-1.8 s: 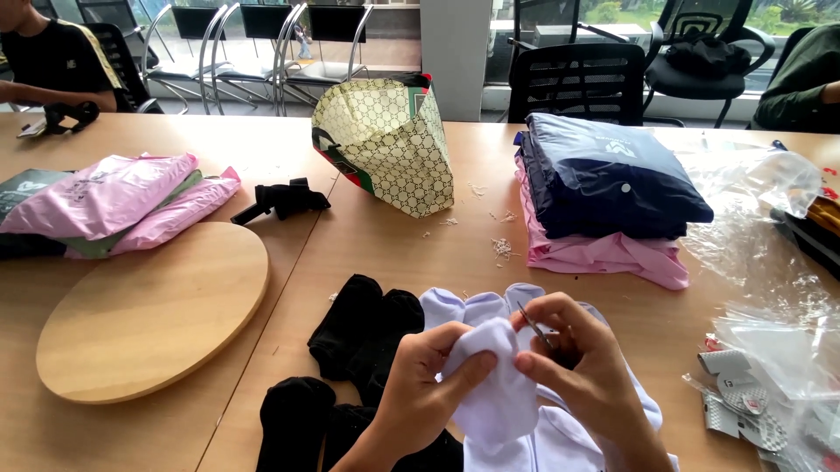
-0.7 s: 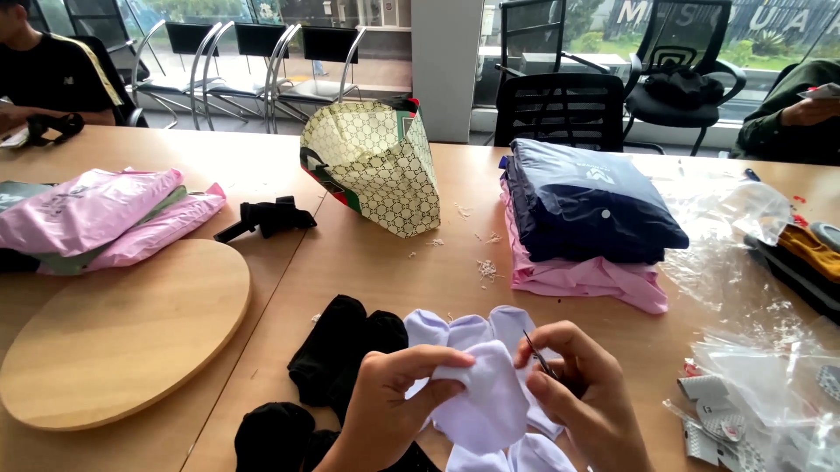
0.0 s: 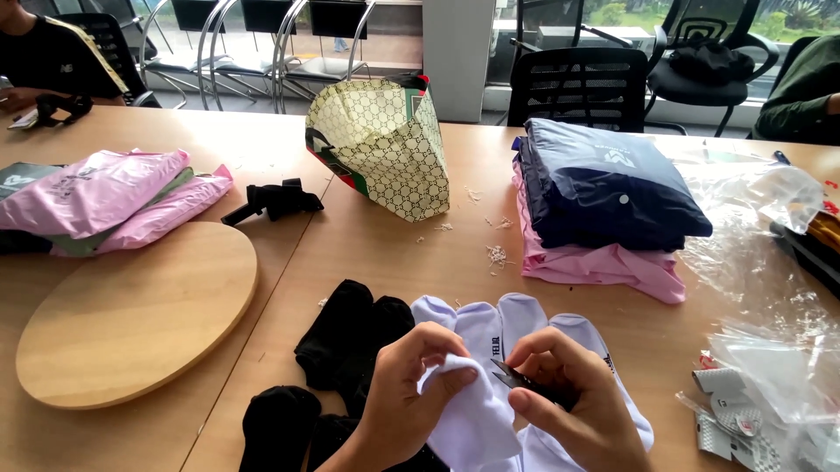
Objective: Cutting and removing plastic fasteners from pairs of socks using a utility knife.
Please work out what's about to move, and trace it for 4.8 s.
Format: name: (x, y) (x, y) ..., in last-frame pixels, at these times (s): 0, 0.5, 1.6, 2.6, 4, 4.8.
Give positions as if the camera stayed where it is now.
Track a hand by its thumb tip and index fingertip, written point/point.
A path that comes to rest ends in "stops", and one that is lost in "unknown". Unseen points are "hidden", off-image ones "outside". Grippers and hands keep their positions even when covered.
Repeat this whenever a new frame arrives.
small black thread snips: (528, 384) (527, 386) (521, 382) (508, 375) (506, 372) (515, 374)
left hand: (473, 366)/(463, 359) (478, 378)/(465, 353) (475, 380)/(461, 378) (474, 380)/(463, 368) (481, 386)/(475, 371) (481, 386)/(478, 370)
right hand: (507, 390)/(511, 371) (503, 390)/(516, 377) (499, 388)/(514, 378) (502, 381)/(515, 377) (497, 375)/(514, 377) (503, 370)/(510, 370)

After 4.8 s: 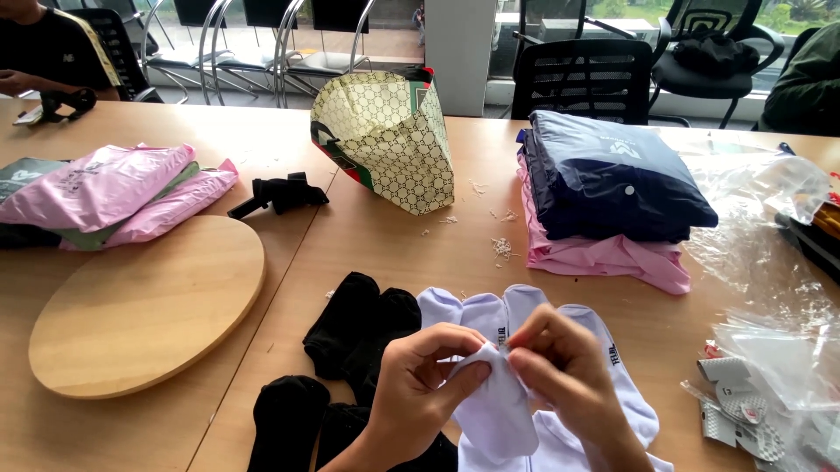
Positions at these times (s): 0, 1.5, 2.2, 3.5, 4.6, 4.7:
small black thread snips: (522, 359) (520, 349) (523, 362) (528, 351) (533, 342) (537, 357)
right hand: (510, 355)/(517, 355) (512, 359)/(521, 348) (504, 368)/(537, 368) (513, 354)/(527, 348) (524, 352)/(519, 337) (504, 368)/(505, 362)

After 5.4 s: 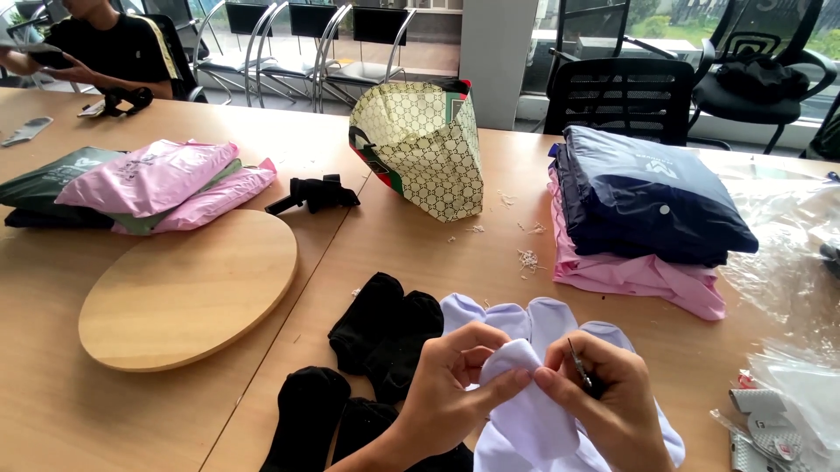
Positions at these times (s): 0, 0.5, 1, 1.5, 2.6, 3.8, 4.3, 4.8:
white ankle sock: (529, 409) (515, 398) (511, 401) (508, 408) (495, 416) (498, 422) stops
small black thread snips: (583, 372) (564, 359) (571, 360) (574, 360) (571, 374) (574, 374) (565, 380) (569, 384)
left hand: (530, 379)/(518, 362) (509, 362)/(508, 345) (504, 363)/(503, 353) (527, 378)/(518, 367) (520, 382)/(516, 374) (520, 387)/(521, 384) stops
right hand: (535, 371)/(549, 382) (552, 361)/(557, 364) (534, 366)/(562, 354) (538, 361)/(555, 350) (558, 380)/(561, 379) (557, 380)/(569, 383) (547, 381)/(557, 396) (542, 392)/(556, 397)

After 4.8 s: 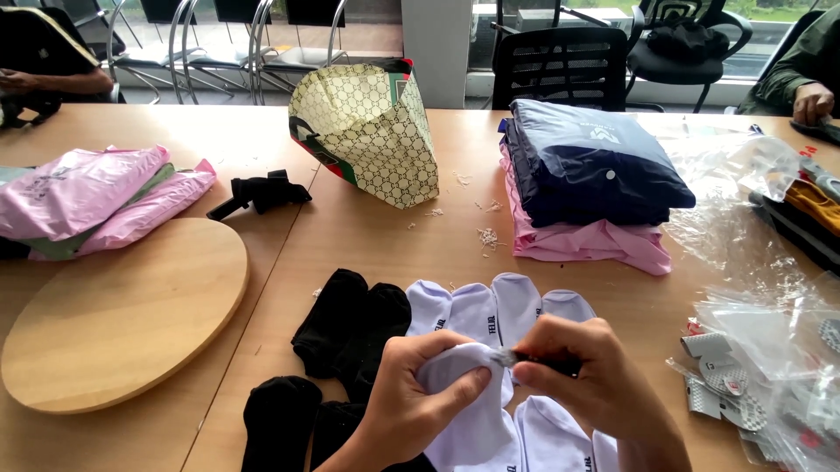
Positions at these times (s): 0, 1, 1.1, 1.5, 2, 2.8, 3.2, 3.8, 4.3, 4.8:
white ankle sock: (471, 412) (491, 362) (491, 367) (490, 366) (480, 383) (485, 388) (485, 388) (484, 394) (483, 397) (492, 368)
small black thread snips: (535, 359) (546, 327) (544, 326) (550, 329) (516, 348) (516, 351) (526, 341) (532, 342) (531, 329) (534, 343)
left hand: (490, 372)/(490, 366) (476, 351)/(481, 307) (476, 351)/(483, 330) (469, 343)/(468, 337) (474, 345)/(473, 347) (480, 353)/(481, 352) (476, 352)/(477, 352) (483, 360)/(484, 357) (483, 362)/(484, 361) (478, 351)/(484, 350)
right hand: (511, 372)/(525, 374) (515, 357)/(534, 308) (519, 353)/(531, 307) (542, 335)/(538, 318) (501, 356)/(522, 355) (494, 361)/(512, 356) (511, 346)/(521, 344) (510, 349)/(521, 342) (523, 330)/(527, 331) (500, 363)/(517, 347)

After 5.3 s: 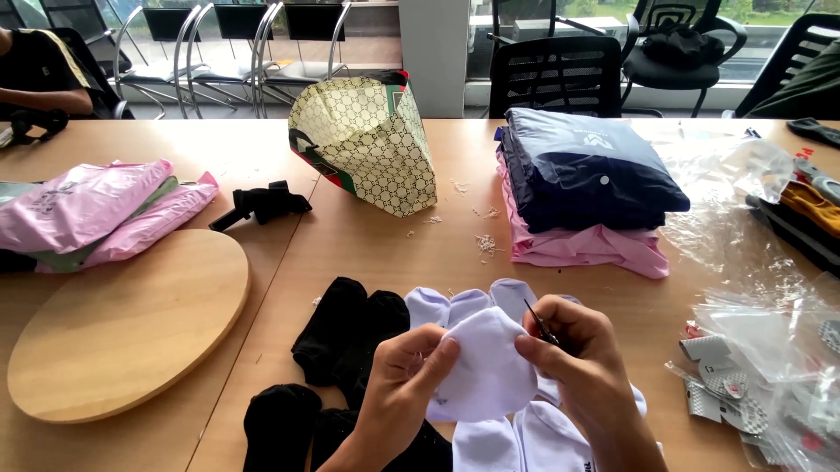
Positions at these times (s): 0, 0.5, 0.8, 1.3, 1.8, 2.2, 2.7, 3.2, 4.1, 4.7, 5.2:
white ankle sock: (484, 367) (480, 367) (463, 388) (457, 399) (458, 414) (459, 422) (464, 414) (468, 389) (493, 335) (473, 347) (460, 344)
small black thread snips: (546, 333) (541, 334) (551, 339) (529, 350) (511, 365) (504, 372) (532, 351) (544, 333) (590, 299) (547, 327) (548, 309)
left hand: (454, 343)/(467, 363) (468, 351)/(476, 333) (451, 336)/(457, 360) (471, 364)/(470, 371) (483, 382)/(475, 392) (492, 394)/(479, 407) (487, 380)/(463, 398) (455, 340)/(471, 337) (507, 390)/(441, 307) (479, 362)/(465, 305) (479, 364)/(448, 293)
right hand: (517, 339)/(531, 343) (515, 342)/(530, 343) (528, 351)/(534, 345) (517, 369)/(512, 347) (492, 374)/(495, 376) (490, 382)/(502, 386) (506, 366)/(516, 356) (501, 376)/(533, 342) (538, 314)/(574, 314) (510, 339)/(508, 309) (540, 315)/(516, 301)

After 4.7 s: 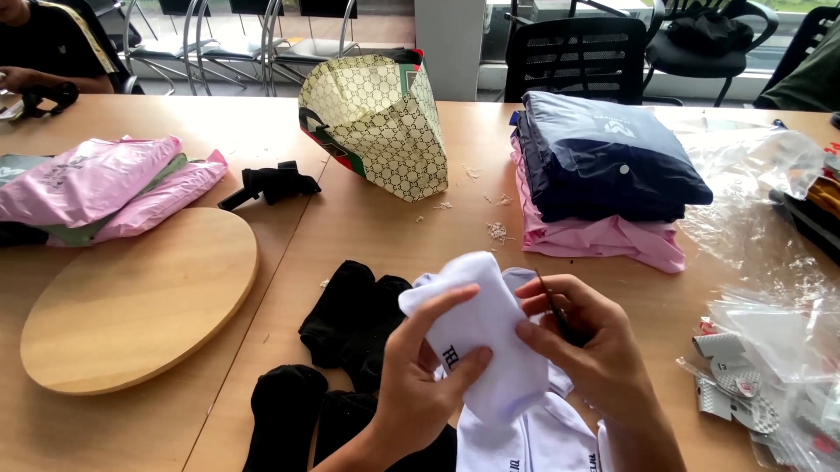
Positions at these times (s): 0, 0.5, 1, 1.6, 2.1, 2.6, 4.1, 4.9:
white ankle sock: (483, 336) (471, 332) (437, 306) (432, 318) (419, 322) (426, 323) (451, 326) (458, 330)
small black thread snips: (560, 317) (562, 300) (559, 310) (529, 327) (502, 337) (506, 343) (510, 333) (516, 324)
left hand: (490, 351)/(477, 293) (490, 353)/(460, 279) (470, 350)/(390, 255) (473, 336)/(418, 270) (465, 336)/(387, 277) (475, 343)/(398, 283) (506, 362)/(443, 287) (507, 374)/(451, 284)
right hand: (521, 329)/(520, 298) (553, 305)/(528, 290) (532, 318)/(544, 301) (482, 345)/(515, 329) (489, 340)/(493, 345) (496, 346)/(504, 350) (502, 337)/(513, 340) (511, 328)/(518, 334)

